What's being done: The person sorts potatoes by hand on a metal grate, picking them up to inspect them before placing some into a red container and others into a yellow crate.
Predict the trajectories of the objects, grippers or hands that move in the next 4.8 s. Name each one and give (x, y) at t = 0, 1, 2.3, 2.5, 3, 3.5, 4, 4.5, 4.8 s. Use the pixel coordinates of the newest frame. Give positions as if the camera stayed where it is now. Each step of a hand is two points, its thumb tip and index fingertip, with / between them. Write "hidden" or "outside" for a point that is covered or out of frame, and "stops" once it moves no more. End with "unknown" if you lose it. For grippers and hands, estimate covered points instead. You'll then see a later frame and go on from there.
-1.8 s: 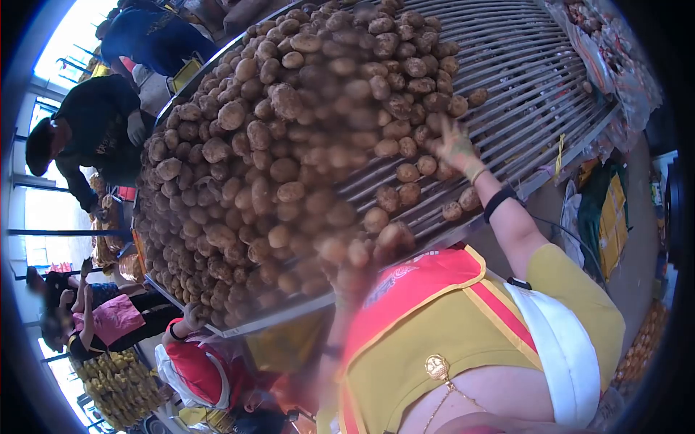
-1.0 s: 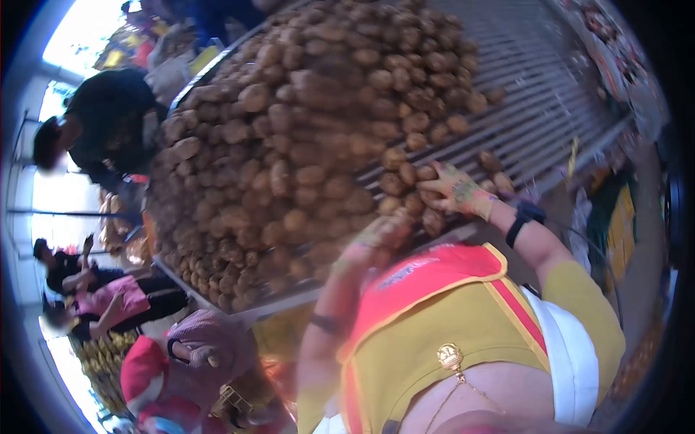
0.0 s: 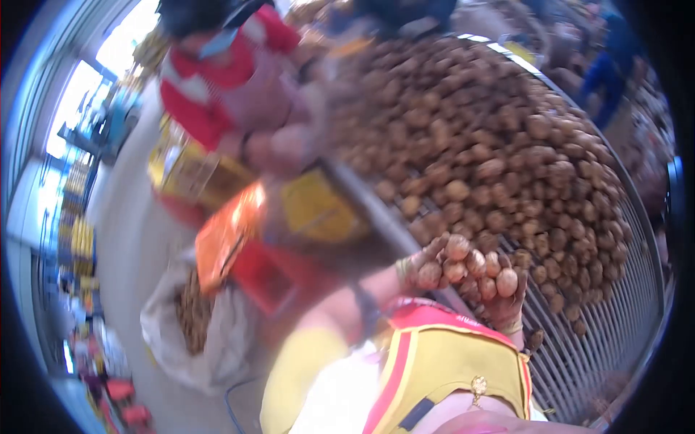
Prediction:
handful of small potatoes: hidden hidden hidden hidden hidden hidden hidden (434, 179) (426, 145)
handful of small muddy potatoes: hidden hidden (519, 209) (521, 210) (529, 237) (506, 256) (522, 213) (472, 164) (496, 192)
left hand: (443, 242)/(466, 259) (332, 218)/(334, 211) (443, 196)/(440, 197) (481, 168)/(482, 152) (463, 199)/(466, 189) (463, 183)/(465, 170) (464, 176)/(458, 168) (442, 178)/(436, 172) (427, 143)/(430, 137)
right hand: (523, 269)/(501, 253) (395, 237)/(391, 233) (513, 210)/(525, 203) (517, 207)/(524, 204) (518, 239)/(525, 237) (503, 252)/(512, 250) (519, 210)/(523, 203) (470, 175)/(470, 163) (491, 197)/(501, 183)

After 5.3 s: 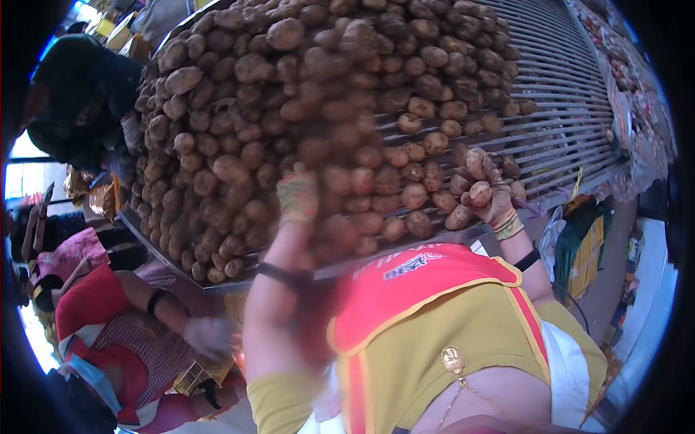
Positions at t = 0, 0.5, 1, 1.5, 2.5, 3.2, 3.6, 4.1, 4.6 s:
handful of small potatoes: (277, 226) (326, 229) (341, 238) (327, 297) hidden hidden hidden hidden hidden
handful of small muddy potatoes: (475, 178) (395, 129) (411, 153) (348, 265) hidden hidden hidden hidden hidden
left hand: (308, 184)/(307, 180) (304, 212)/(325, 203) (299, 230)/(334, 203) (301, 306)/(323, 278) (304, 258)/(287, 245) (250, 227)/(235, 217) (259, 234)/(232, 228) (280, 201)/(244, 189) (257, 222)/(237, 212)
right hand: (491, 162)/(470, 157) (392, 138)/(387, 126) (424, 140)/(391, 135) (348, 266)/(328, 246) (363, 249)/(354, 241) (385, 122)/(380, 105) (286, 41)/(283, 16) (288, 132)/(275, 114) (364, 124)/(348, 106)

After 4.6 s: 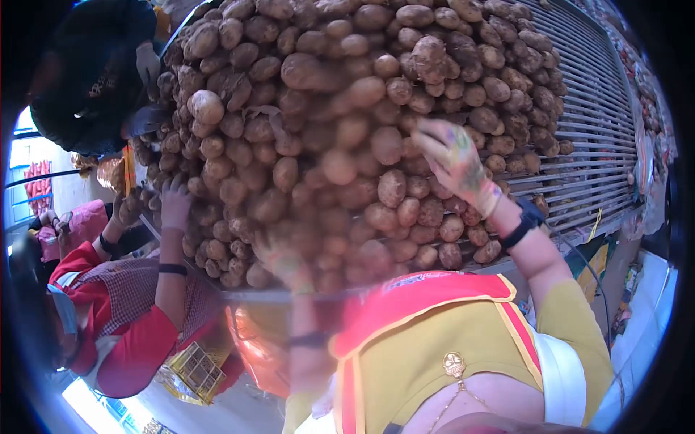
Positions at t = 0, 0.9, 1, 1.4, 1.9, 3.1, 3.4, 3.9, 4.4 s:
large round pale potato: (339, 167) (318, 176) (311, 197) (305, 255) (339, 287) hidden hidden hidden hidden
left hand: (293, 235)/(272, 222) (331, 194)/(309, 154) (291, 212)/(298, 171) (268, 260)/(323, 235) (308, 284)/(344, 266) (278, 308)/(276, 299) (355, 273)/(336, 249) (263, 219)/(235, 200) (247, 237)/(230, 227)
right hand: (425, 155)/(414, 135) (406, 227)/(394, 192) (406, 226)/(395, 192) (398, 226)/(390, 196) (364, 292)/(346, 275) (398, 251)/(381, 238) (398, 265)/(390, 230) (304, 195)/(286, 172) (235, 160)/(217, 143)

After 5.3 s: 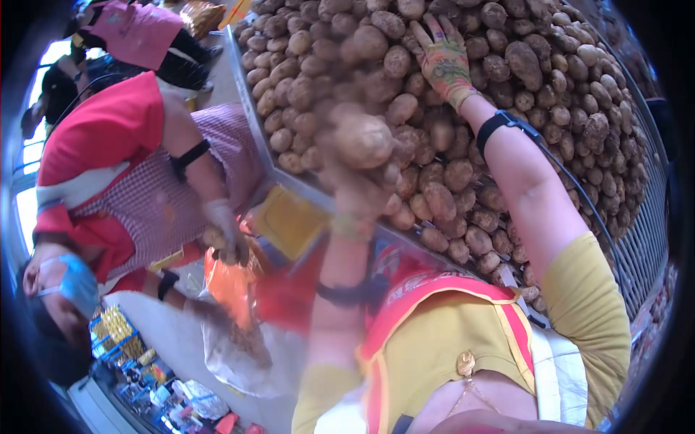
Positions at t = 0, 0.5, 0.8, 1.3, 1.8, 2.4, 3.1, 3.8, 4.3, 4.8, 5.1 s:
large oval potato: (362, 140) (399, 184) (417, 194) (391, 214) (361, 187) (343, 197) (313, 180) (308, 172) (309, 164) (321, 140) (357, 159)
large round tan potato: hidden hidden hidden (355, 52) (352, 49) (361, 110) (297, 136) (311, 130) (316, 117) (312, 84) (342, 109)
left hand: (312, 137)/(364, 121) (369, 186)/(381, 165) (380, 192)/(383, 183) (367, 208)/(361, 206) (341, 163)/(366, 164) (313, 155)/(350, 149) (282, 155)/(305, 128) (331, 149)/(304, 115) (301, 132)/(308, 100) (312, 164)/(316, 134) (334, 184)/(353, 176)
right hand: (419, 48)/(411, 21) (404, 232)/(405, 160) (439, 214)/(414, 171) (386, 223)/(389, 195) (365, 82)/(361, 60) (387, 90)/(353, 94) (447, 184)/(456, 160) (450, 183)/(455, 158) (452, 176)/(456, 150) (459, 163)/(462, 143) (460, 161)/(462, 141)

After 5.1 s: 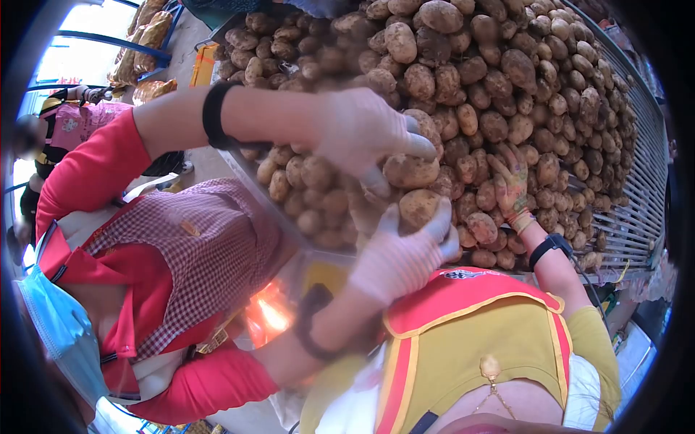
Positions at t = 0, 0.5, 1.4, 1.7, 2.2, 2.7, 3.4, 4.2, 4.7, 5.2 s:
large round tan potato: (410, 169) (434, 175) hidden hidden hidden hidden hidden hidden hidden hidden
oval muddy potato: hidden hidden (377, 173) (381, 178) (407, 189) (426, 237) hidden hidden hidden hidden
large brown potato: hidden hidden hidden hidden hidden (318, 154) (306, 152) (369, 156) (376, 145) hidden
round brown potato: hidden hidden hidden hidden hidden hidden hidden (361, 212) (380, 218) hidden
left hand: (418, 243)/(435, 230) (419, 198)/(448, 155) (387, 185)/(382, 160) (356, 182)/(377, 163) (407, 194)/(413, 170) (416, 217)/(433, 221) (316, 162)/(295, 146) (350, 176)/(369, 148) (357, 174)/(392, 187) (302, 149)/(289, 149)
right hand: (496, 177)/(491, 157) (494, 175)/(489, 154) (494, 174)/(489, 154) (493, 174)/(488, 154) (489, 175)/(488, 152) (440, 130)/(433, 103) (482, 167)/(470, 141) (400, 203)/(394, 193) (412, 213)/(400, 192) (460, 199)/(455, 172)

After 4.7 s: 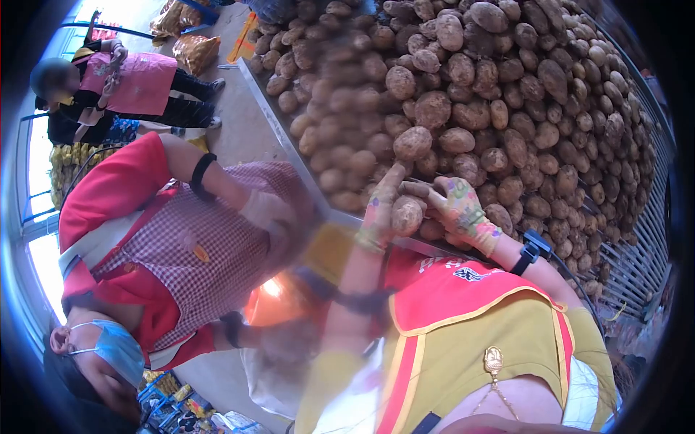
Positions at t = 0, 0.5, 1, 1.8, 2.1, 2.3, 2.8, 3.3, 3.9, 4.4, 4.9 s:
large oblong potato: hidden hidden hidden (528, 254) (529, 255) (534, 238) (531, 182) stops
round dirt-speckled potato: hidden hidden hidden (523, 335) (516, 300) (513, 295) (434, 294) (417, 284) (489, 302) (478, 284) hidden
left hand: (390, 169)/(421, 185) (332, 130)/(317, 128) (346, 142)/(334, 130) (547, 322)/(558, 290) (528, 291)/(534, 273) (514, 277)/(525, 270) (423, 290)/(459, 288) (428, 304)/(416, 258) (487, 320)/(499, 309) (462, 287)/(485, 273) (362, 272)/(369, 273)
right hand: (435, 211)/(427, 189) (483, 205)/(482, 179) (519, 231)/(529, 211) (560, 294)/(573, 271) (550, 294)/(550, 259) (557, 256)/(544, 259) (535, 254)/(522, 245) (520, 266)/(514, 255) (477, 316)/(484, 292) (487, 290)/(492, 272) (523, 272)/(523, 260)

